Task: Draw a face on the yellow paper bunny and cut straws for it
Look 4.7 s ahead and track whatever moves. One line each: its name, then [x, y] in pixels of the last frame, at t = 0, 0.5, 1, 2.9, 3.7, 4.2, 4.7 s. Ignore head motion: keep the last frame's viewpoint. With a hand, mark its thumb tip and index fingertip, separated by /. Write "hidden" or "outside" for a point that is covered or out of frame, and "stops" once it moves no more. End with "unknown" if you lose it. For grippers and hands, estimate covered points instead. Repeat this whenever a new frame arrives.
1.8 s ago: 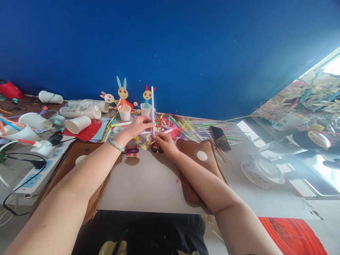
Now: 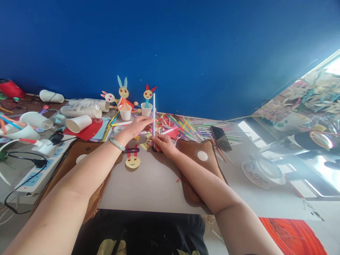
left hand: [157, 119]/[157, 123] [156, 119]/[154, 123] [155, 118]/[152, 122] [152, 115]/[150, 116] stops
right hand: [151, 137]/[150, 141] [154, 133]/[150, 138] [152, 136]/[150, 141] [180, 131]/[183, 129] [194, 129]/[196, 130] [184, 137]/[185, 136] [193, 127]/[195, 127]

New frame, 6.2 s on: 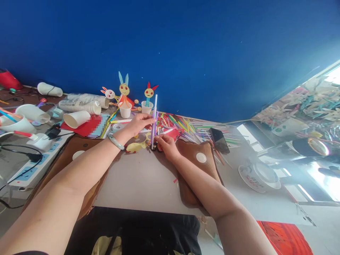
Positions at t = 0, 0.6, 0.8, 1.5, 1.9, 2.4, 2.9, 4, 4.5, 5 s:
right hand: [156, 136]/[156, 141] [155, 137]/[150, 143] [154, 138]/[150, 142] [153, 139]/[151, 144] [153, 139]/[151, 145] [154, 137]/[151, 144] [154, 137]/[151, 142] [153, 138]/[150, 145] [154, 138]/[151, 145] [153, 140]/[153, 144]

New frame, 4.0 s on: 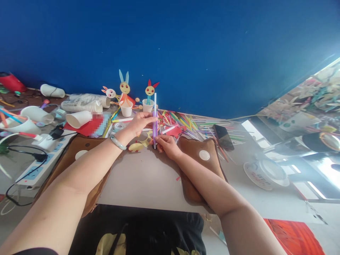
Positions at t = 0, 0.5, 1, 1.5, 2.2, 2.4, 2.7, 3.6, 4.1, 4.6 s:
white straw: [155, 120] [155, 120] [153, 120] [152, 118] [147, 112] [145, 111] [157, 123] [161, 125] [158, 125] [158, 127]
purple straw: [154, 126] [154, 126] [152, 126] [153, 124] [148, 120] [147, 119] [156, 130] [158, 133] stops
purple straw: [157, 125] [157, 125] [155, 125] [155, 123] [151, 119] [149, 118] [159, 130] [161, 132] stops
left hand: [159, 118]/[159, 119] [160, 118]/[158, 118] [156, 115]/[154, 115] [156, 115]/[155, 114] [149, 109]/[147, 108] [147, 107]/[145, 107] [161, 120]/[157, 119] [162, 128]/[165, 127] [163, 124]/[163, 124] [163, 125]/[162, 124]
right hand: [155, 137]/[152, 143] [155, 136]/[153, 144] [155, 138]/[155, 142] [155, 137]/[155, 142] [157, 135]/[157, 142] [159, 133]/[160, 140] [160, 132]/[159, 139] [156, 137]/[158, 140] [156, 136]/[156, 142] [157, 136]/[153, 140]

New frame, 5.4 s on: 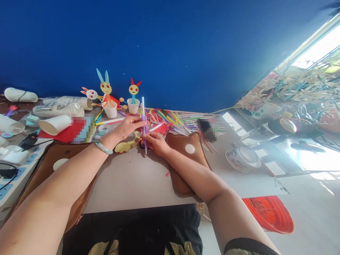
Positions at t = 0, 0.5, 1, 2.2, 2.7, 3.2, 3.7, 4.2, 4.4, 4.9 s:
white straw: [144, 125] [139, 117] [141, 118] [152, 105] [190, 111] hidden hidden hidden hidden hidden
purple straw: [143, 131] [140, 124] [142, 126] [135, 124] [135, 124] [135, 122] [136, 125] [140, 128] stops
purple straw: [146, 130] [143, 123] [144, 126] [141, 122] [139, 123] [138, 121] [140, 123] [145, 128] stops
yellow straw: hidden hidden hidden hidden hidden hidden [175, 114] [146, 118] [144, 119] [177, 117]
left hand: [148, 123]/[147, 125] [143, 114]/[142, 116] [145, 116]/[146, 115] [141, 118]/[140, 116] [135, 114]/[137, 114] [137, 112]/[138, 113] [139, 113]/[139, 114] [144, 120]/[144, 119] stops
right hand: [143, 135]/[143, 140] [143, 134]/[146, 139] [144, 134]/[143, 138] [151, 128]/[152, 129] [196, 125]/[196, 124] [172, 121]/[173, 119] [175, 117]/[177, 116] [145, 121]/[149, 123] [143, 124]/[146, 126] [179, 117]/[179, 116]

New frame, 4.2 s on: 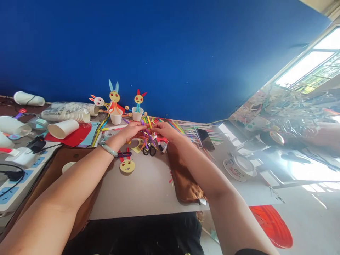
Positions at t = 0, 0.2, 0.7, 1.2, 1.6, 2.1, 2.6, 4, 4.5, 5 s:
yellow straw: [150, 125] [149, 126] [179, 126] hidden hidden hidden hidden hidden hidden hidden
yellow straw: hidden hidden hidden hidden [180, 128] [176, 111] [147, 124] [153, 128] [159, 135] [156, 145]
left hand: [149, 127]/[149, 127] [150, 127]/[148, 127] [149, 126]/[148, 126] [149, 126]/[149, 126] [149, 126]/[148, 127] [149, 127]/[148, 127] [150, 123]/[150, 126] [148, 122]/[149, 125] [154, 130]/[157, 132] [155, 132]/[151, 135]
right hand: [150, 128]/[153, 131] [148, 131]/[151, 133] [180, 126]/[180, 125] [173, 131]/[175, 129] [181, 127]/[182, 129] [182, 116]/[182, 118] [150, 132]/[151, 136] [159, 133]/[156, 130] [161, 131]/[159, 135] [153, 136]/[156, 139]

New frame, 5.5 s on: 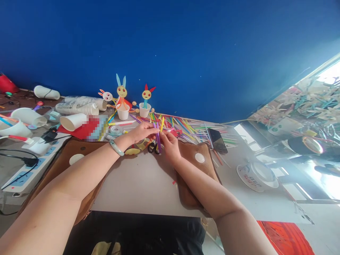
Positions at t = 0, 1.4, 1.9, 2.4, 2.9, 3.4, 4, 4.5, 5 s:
yellow straw: [161, 130] [158, 131] [159, 132] [159, 132] [158, 132] stops
right hand: [161, 132]/[159, 135] [156, 136]/[156, 144] [156, 137]/[156, 143] [159, 134]/[158, 144] [154, 136]/[153, 146] [154, 138]/[150, 148] [155, 136]/[152, 143] [154, 136]/[148, 143] [154, 136]/[147, 141]

